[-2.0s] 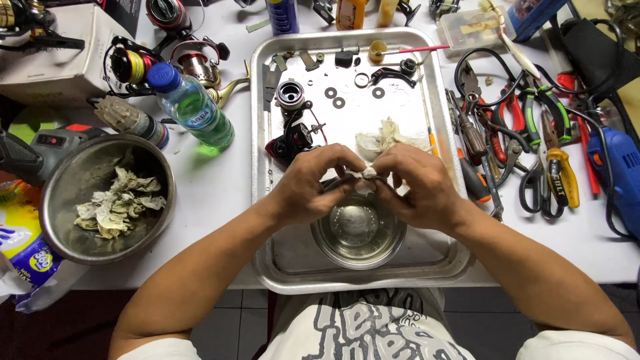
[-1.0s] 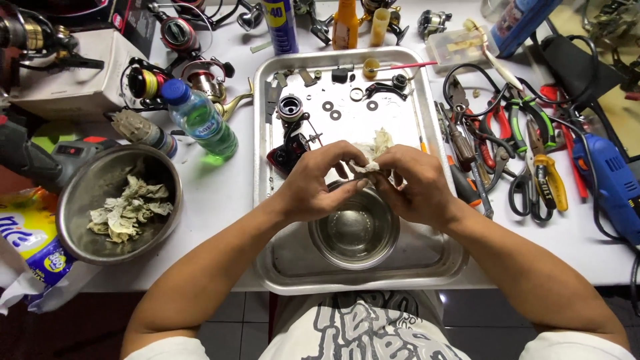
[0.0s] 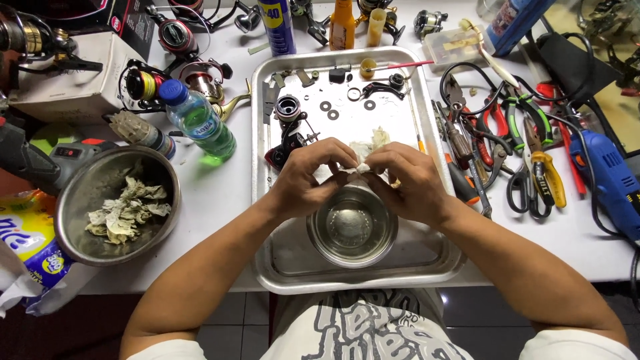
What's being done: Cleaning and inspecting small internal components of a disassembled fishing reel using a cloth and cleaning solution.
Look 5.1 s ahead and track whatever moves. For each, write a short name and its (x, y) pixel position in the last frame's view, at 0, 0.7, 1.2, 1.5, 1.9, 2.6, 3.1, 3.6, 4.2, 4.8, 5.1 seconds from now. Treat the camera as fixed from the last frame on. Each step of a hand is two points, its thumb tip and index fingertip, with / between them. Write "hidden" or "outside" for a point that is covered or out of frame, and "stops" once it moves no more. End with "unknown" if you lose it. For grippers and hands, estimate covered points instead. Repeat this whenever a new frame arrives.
small crumpled white tissue: (360, 172) (358, 166) (356, 163) (359, 164) (360, 167) (357, 169) (358, 174) (358, 172) (362, 159) stops
left hand: (357, 175)/(355, 171) (354, 166)/(353, 157) (345, 154)/(350, 142) (350, 161)/(354, 149) (355, 172)/(366, 150) (357, 173)/(360, 154) (359, 171)/(362, 155) (354, 165)/(358, 152) (354, 165)/(355, 155) (354, 162)/(353, 140) (351, 166)/(359, 140)
right hand: (364, 170)/(362, 165) (365, 168)/(367, 163) (366, 170)/(359, 173) (365, 173)/(368, 163) (368, 166)/(367, 161) (371, 168)/(366, 160) (372, 168)/(364, 159) (371, 161)/(360, 157) (370, 160)/(379, 146) (363, 162)/(360, 154) (362, 160)/(359, 157)

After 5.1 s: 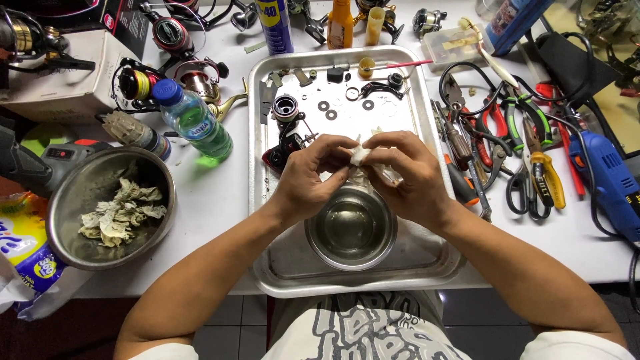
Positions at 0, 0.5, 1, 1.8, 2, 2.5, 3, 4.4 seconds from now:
small crumpled white tissue: (360, 164) (374, 164) (416, 174) (406, 211) (406, 211) hidden hidden hidden
tiny metal reel bearing: hidden hidden (353, 162) (368, 162) (357, 164) (341, 165) (337, 164) (336, 167)
left hand: (351, 167)/(358, 141) (352, 167)/(353, 140) (353, 161)/(355, 155) (361, 175)/(362, 157) (357, 171)/(354, 144) (343, 167)/(337, 128) (336, 168)/(333, 126) (333, 172)/(331, 131)
right hand: (362, 161)/(358, 158) (383, 166)/(381, 157) (411, 177)/(412, 171) (384, 165)/(379, 157) (365, 162)/(360, 157) (358, 185)/(346, 153) (377, 191)/(362, 169) (380, 193)/(355, 168)

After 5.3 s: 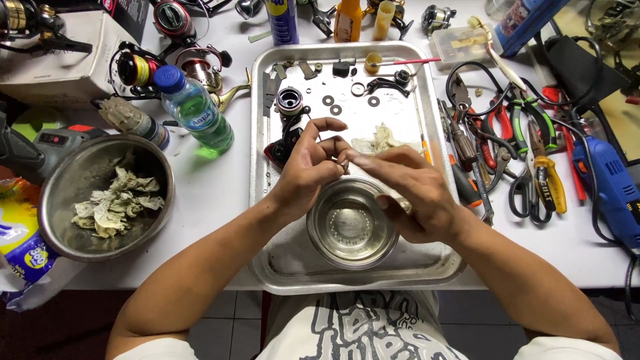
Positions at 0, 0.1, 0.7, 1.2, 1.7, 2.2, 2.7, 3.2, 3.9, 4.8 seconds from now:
right hand: (378, 200)/(353, 160) (384, 196)/(358, 169) (381, 198)/(355, 163) (382, 199)/(358, 161) (379, 204)/(356, 162) (379, 211)/(352, 167) (377, 210)/(352, 167) (382, 212)/(352, 170) (382, 220)/(352, 167) (387, 228)/(354, 169)

